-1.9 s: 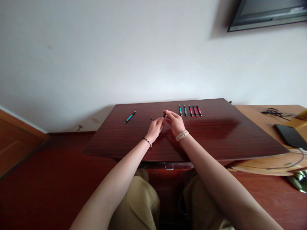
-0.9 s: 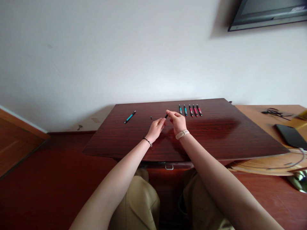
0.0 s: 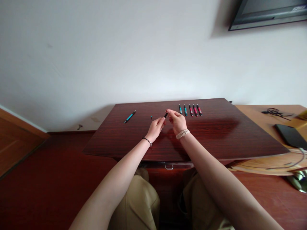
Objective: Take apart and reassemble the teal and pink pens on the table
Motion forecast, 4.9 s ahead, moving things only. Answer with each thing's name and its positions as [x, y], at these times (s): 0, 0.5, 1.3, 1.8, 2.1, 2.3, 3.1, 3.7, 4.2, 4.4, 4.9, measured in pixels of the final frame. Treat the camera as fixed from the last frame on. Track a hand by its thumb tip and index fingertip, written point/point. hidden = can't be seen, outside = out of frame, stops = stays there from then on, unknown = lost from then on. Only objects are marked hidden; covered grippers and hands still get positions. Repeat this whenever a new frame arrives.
small pen end cap: [152, 118] [152, 118] [152, 118] [152, 118] [152, 118] [152, 118] hidden hidden [157, 121] [158, 121] hidden
left hand: [165, 118]/[164, 125] [164, 117]/[164, 124] [167, 119]/[166, 124] [169, 121]/[167, 124] [170, 121]/[167, 123] unknown
right hand: [167, 111]/[167, 111] [165, 111]/[164, 113] [168, 109]/[167, 109] [166, 111]/[164, 110] [163, 113]/[161, 112] [161, 114]/[159, 113] [173, 108]/[170, 106] [174, 108]/[172, 108] [175, 108]/[174, 108] [175, 108]/[173, 108] [173, 108]/[171, 108]

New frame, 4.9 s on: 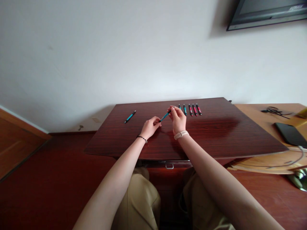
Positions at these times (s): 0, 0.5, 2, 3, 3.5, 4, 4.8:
teal pen: [165, 116] [164, 117] [162, 122] [162, 121] [163, 121] [166, 116] [169, 115]
right hand: [172, 108]/[171, 107] [166, 110]/[164, 108] [160, 115]/[157, 112] [160, 114]/[158, 113] [161, 114]/[159, 113] [171, 108]/[169, 106] [177, 107]/[176, 110]

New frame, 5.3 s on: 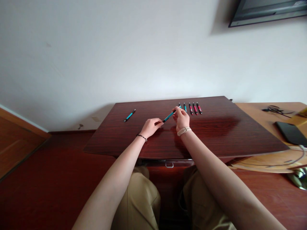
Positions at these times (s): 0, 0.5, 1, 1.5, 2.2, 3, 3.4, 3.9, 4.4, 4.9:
right hand: [176, 106]/[176, 110] [173, 108]/[175, 110] [172, 107]/[174, 113] [172, 108]/[171, 111] [172, 107]/[172, 111] [173, 107]/[174, 113] [172, 108]/[173, 110] [170, 107]/[174, 113] [172, 106]/[174, 112] [168, 108]/[169, 112]

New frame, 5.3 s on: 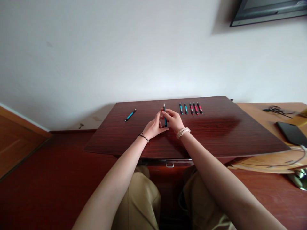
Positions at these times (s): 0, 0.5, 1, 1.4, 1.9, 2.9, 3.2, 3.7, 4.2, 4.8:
teal pen: [165, 117] [165, 117] [166, 117] [166, 117] [166, 117] [165, 112] [169, 110] [175, 106] [176, 106] [175, 108]
left hand: [168, 129]/[163, 111] [167, 128]/[159, 107] [166, 127]/[168, 111] [167, 128]/[168, 110] [167, 128]/[168, 110] [164, 106]/[163, 105] [169, 100]/[167, 100] [176, 98]/[175, 98] [178, 99]/[176, 99] [177, 102]/[176, 101]
right hand: [163, 112]/[161, 110] [162, 112]/[160, 112] [164, 114]/[164, 116] [164, 113]/[162, 113] [164, 113]/[161, 111] [162, 114]/[161, 113] [165, 123]/[168, 112] [173, 121]/[173, 112] [171, 121]/[174, 112] [169, 120]/[174, 114]

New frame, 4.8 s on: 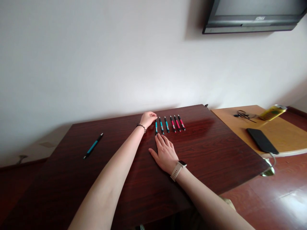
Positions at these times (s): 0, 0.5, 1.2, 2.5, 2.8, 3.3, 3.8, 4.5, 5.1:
teal pen: [93, 146] [93, 146] [93, 146] [143, 151] [146, 147] [140, 149] [141, 144] [137, 144] [136, 146]
left hand: [158, 118]/[156, 117] [154, 120]/[155, 119] [147, 122]/[148, 122] [140, 157]/[144, 153] [140, 155]/[143, 152] [130, 155]/[133, 156] [128, 155]/[128, 153] [126, 153]/[126, 153] [122, 149]/[122, 159]
right hand: [150, 149]/[155, 136] [150, 149]/[156, 135] [151, 151]/[153, 138] [148, 147]/[145, 145] [154, 140]/[151, 141] [151, 140]/[147, 140] [153, 138]/[150, 137] [150, 138]/[147, 139] [149, 139]/[146, 141]

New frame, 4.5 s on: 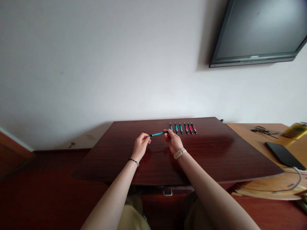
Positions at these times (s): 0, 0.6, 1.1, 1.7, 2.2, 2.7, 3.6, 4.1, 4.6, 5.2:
teal pen: [158, 134] [157, 135] [157, 135] [157, 135] [153, 135] [147, 136] [149, 137] [153, 139] stops
black pen grip with ink refill: hidden hidden hidden hidden [165, 133] [170, 134] [167, 146] [161, 150] stops
left hand: [150, 137]/[150, 139] [148, 133]/[147, 142] [148, 133]/[147, 142] [149, 133]/[149, 140] [146, 131]/[141, 141] [139, 132]/[136, 142] [141, 132]/[138, 142] [147, 134]/[145, 144] [147, 133]/[144, 143] [146, 133]/[144, 142]
right hand: [168, 128]/[165, 131] [167, 129]/[164, 131] [168, 129]/[165, 131] [169, 129]/[166, 131] [171, 128]/[168, 130] [175, 127]/[174, 131] [170, 138]/[172, 138] [163, 134]/[158, 135] [161, 137]/[159, 136] [157, 137]/[158, 137]

